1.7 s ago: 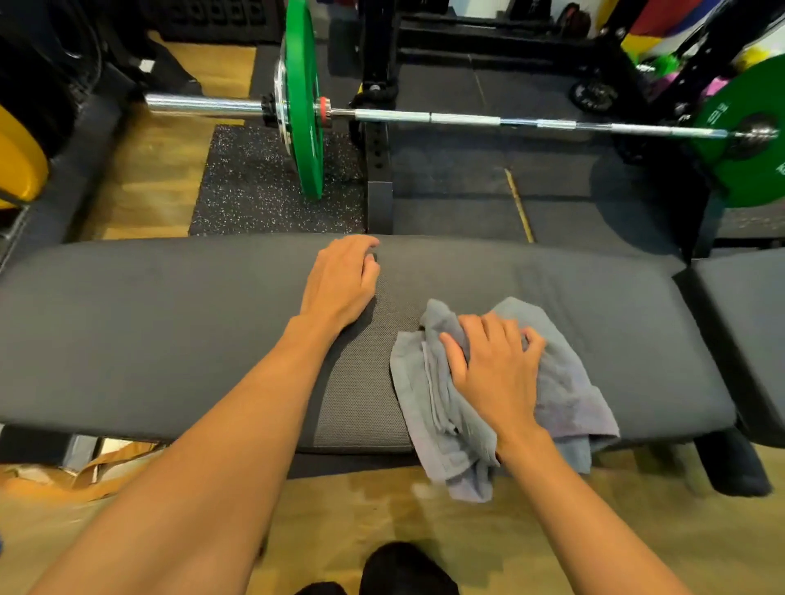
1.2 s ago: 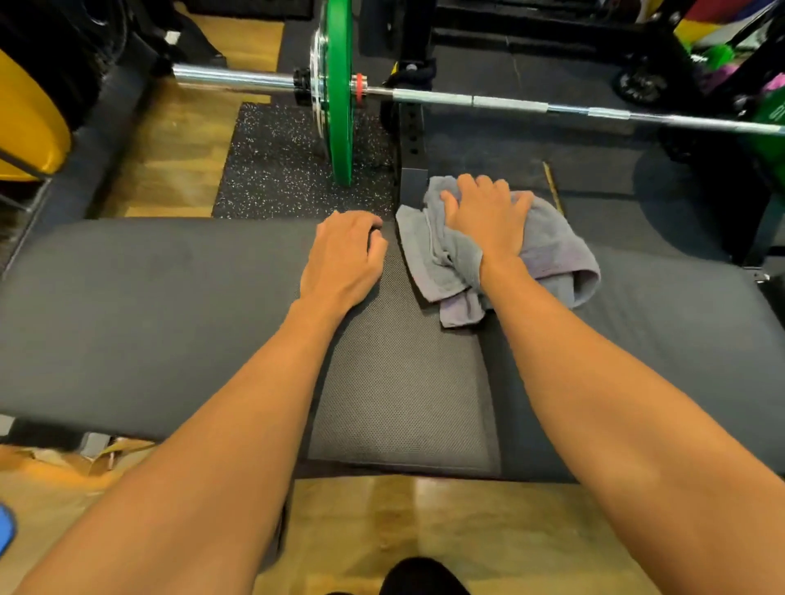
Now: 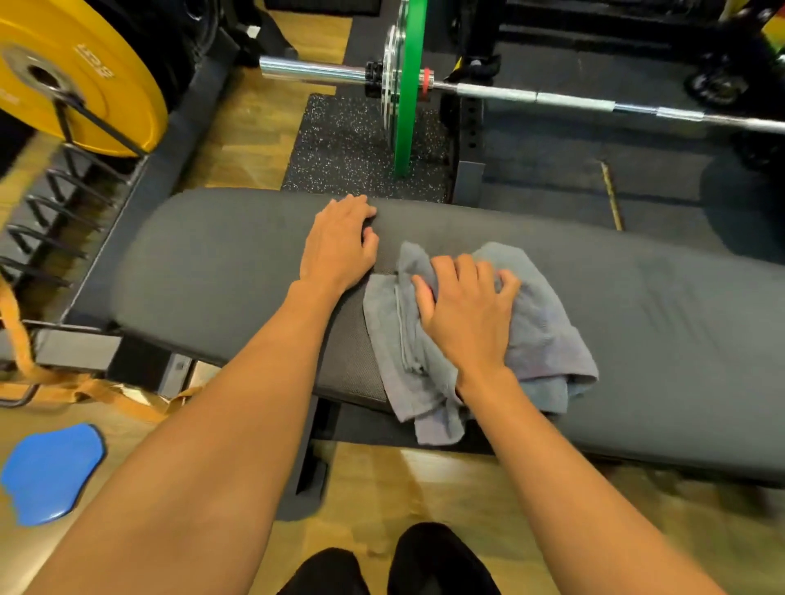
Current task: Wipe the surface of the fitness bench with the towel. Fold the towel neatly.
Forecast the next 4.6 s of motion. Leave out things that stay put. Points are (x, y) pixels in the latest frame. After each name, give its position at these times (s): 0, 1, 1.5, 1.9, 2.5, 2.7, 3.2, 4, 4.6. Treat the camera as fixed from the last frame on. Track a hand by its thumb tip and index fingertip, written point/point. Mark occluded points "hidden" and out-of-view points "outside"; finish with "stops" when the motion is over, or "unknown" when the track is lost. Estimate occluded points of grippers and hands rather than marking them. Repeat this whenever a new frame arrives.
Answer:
gray towel: (475, 337) (372, 381) (355, 217) (305, 344) (248, 291) (225, 311) (189, 251) (204, 8) outside
left hand: (365, 230)/(368, 211) (272, 211)/(283, 215) (249, 193)/(259, 184) (194, 214)/(209, 224) (115, 174)/(145, 175) (110, 177)/(139, 189) (138, 200)/(152, 208) outside outside
right hand: (427, 276)/(444, 277) (323, 326)/(343, 328) (298, 167)/(322, 170) (251, 297)/(275, 296) (185, 240)/(211, 241) (157, 266)/(183, 267) (161, 134)/(150, 153) outside outside

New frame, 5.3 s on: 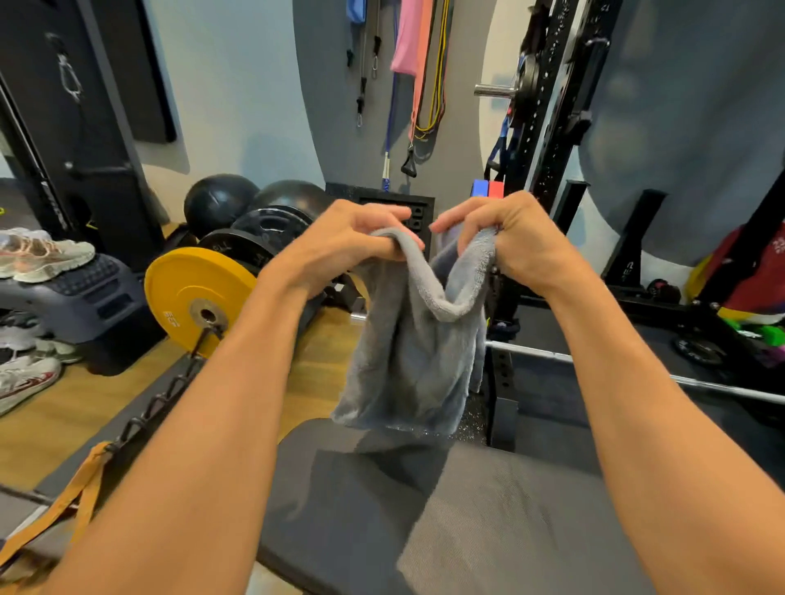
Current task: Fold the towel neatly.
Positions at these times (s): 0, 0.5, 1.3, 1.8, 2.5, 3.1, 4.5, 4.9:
gray towel: (417, 334) (396, 370) (388, 506) (381, 492) (356, 484) (701, 557) (362, 553) (296, 464)
left hand: (407, 255)/(425, 243) (405, 249)/(418, 245) (334, 528)/(338, 508) (395, 475)/(392, 446) (377, 461)/(364, 433) (725, 541)/(687, 497) (360, 526)/(352, 489) (297, 441)/(292, 423)
right hand: (469, 258)/(447, 253) (459, 252)/(446, 265) (443, 503)/(430, 508) (401, 464)/(404, 444) (383, 459)/(381, 449) (722, 540)/(711, 520) (369, 527)/(380, 495) (308, 434)/(315, 421)

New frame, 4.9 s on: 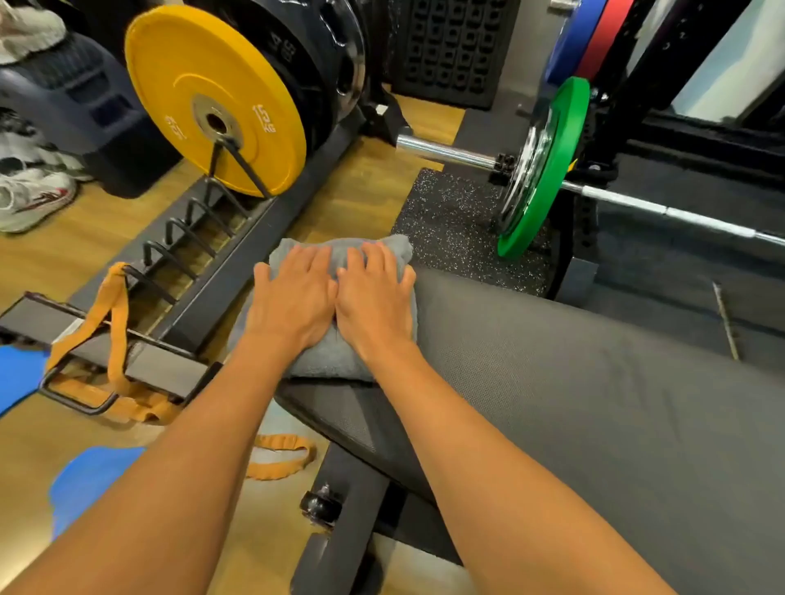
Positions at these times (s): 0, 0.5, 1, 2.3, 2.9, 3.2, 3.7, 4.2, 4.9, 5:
gray towel: (329, 307) (492, 368) outside outside outside outside outside outside outside outside
left hand: (329, 278)/(323, 255) (519, 342)/(499, 301) outside outside outside outside outside outside outside outside
right hand: (344, 270)/(354, 256) (531, 344)/(528, 320) outside outside outside outside outside outside outside outside

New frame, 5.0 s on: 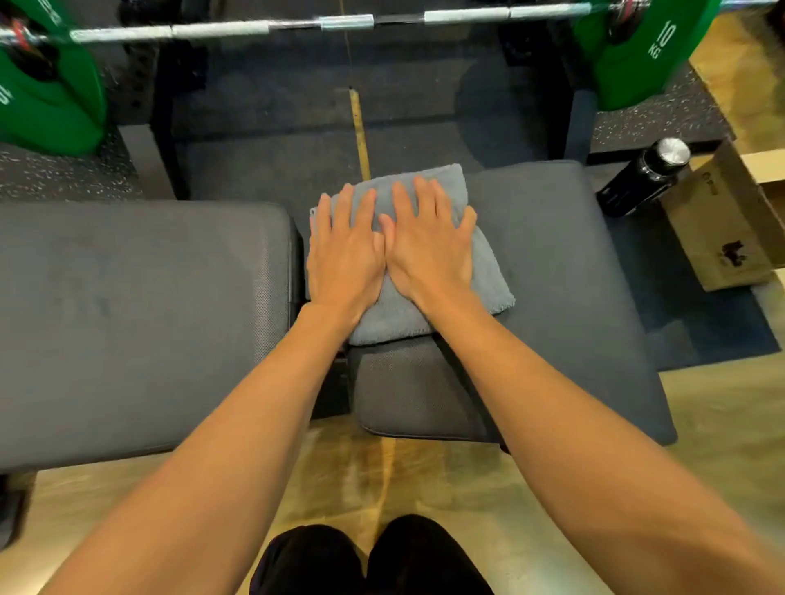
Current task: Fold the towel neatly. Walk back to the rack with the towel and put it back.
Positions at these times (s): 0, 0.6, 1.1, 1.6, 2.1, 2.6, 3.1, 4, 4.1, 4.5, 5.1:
gray towel: (407, 255) (527, 277) (559, 228) (543, 383) (438, 256) (445, 278) hidden hidden hidden hidden hidden
left hand: (376, 221)/(364, 189) (509, 252)/(488, 213) (558, 193)/(544, 165) (524, 350)/(505, 304) (404, 221)/(397, 187) (403, 248)/(387, 215) unknown
right hand: (389, 218)/(402, 187) (523, 240)/(529, 210) (570, 186)/(580, 168) (532, 339)/(553, 298) (431, 207)/(442, 184) (477, 223)/(511, 237) unknown

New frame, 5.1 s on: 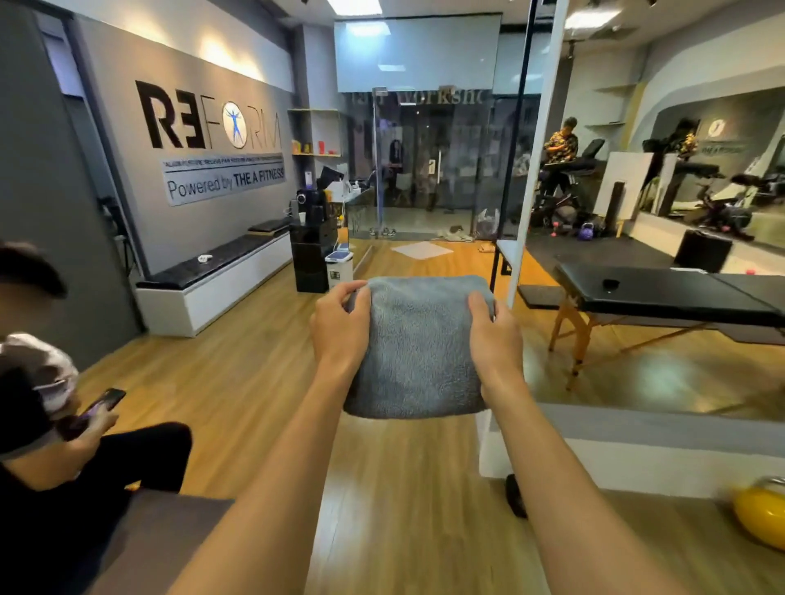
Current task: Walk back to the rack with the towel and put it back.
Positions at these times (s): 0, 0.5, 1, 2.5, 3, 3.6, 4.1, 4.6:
gray towel: (420, 347) (411, 237) (416, 209) (574, 210) (571, 226) (551, 293) (564, 348) (565, 352)
left hand: (366, 285)/(371, 279) (387, 209)/(389, 207) (403, 191)/(405, 190) (589, 198)/(594, 199) (592, 219)/(594, 218) (570, 291)/(575, 291) (584, 343)/(586, 346) (590, 346)/(594, 354)
right hand: (476, 291)/(467, 311) (436, 211)/(435, 217) (434, 193)/(431, 201) (580, 200)/(578, 205) (568, 220)/(568, 223) (544, 286)/(540, 292) (555, 341)/(552, 345) (552, 345)/(550, 349)

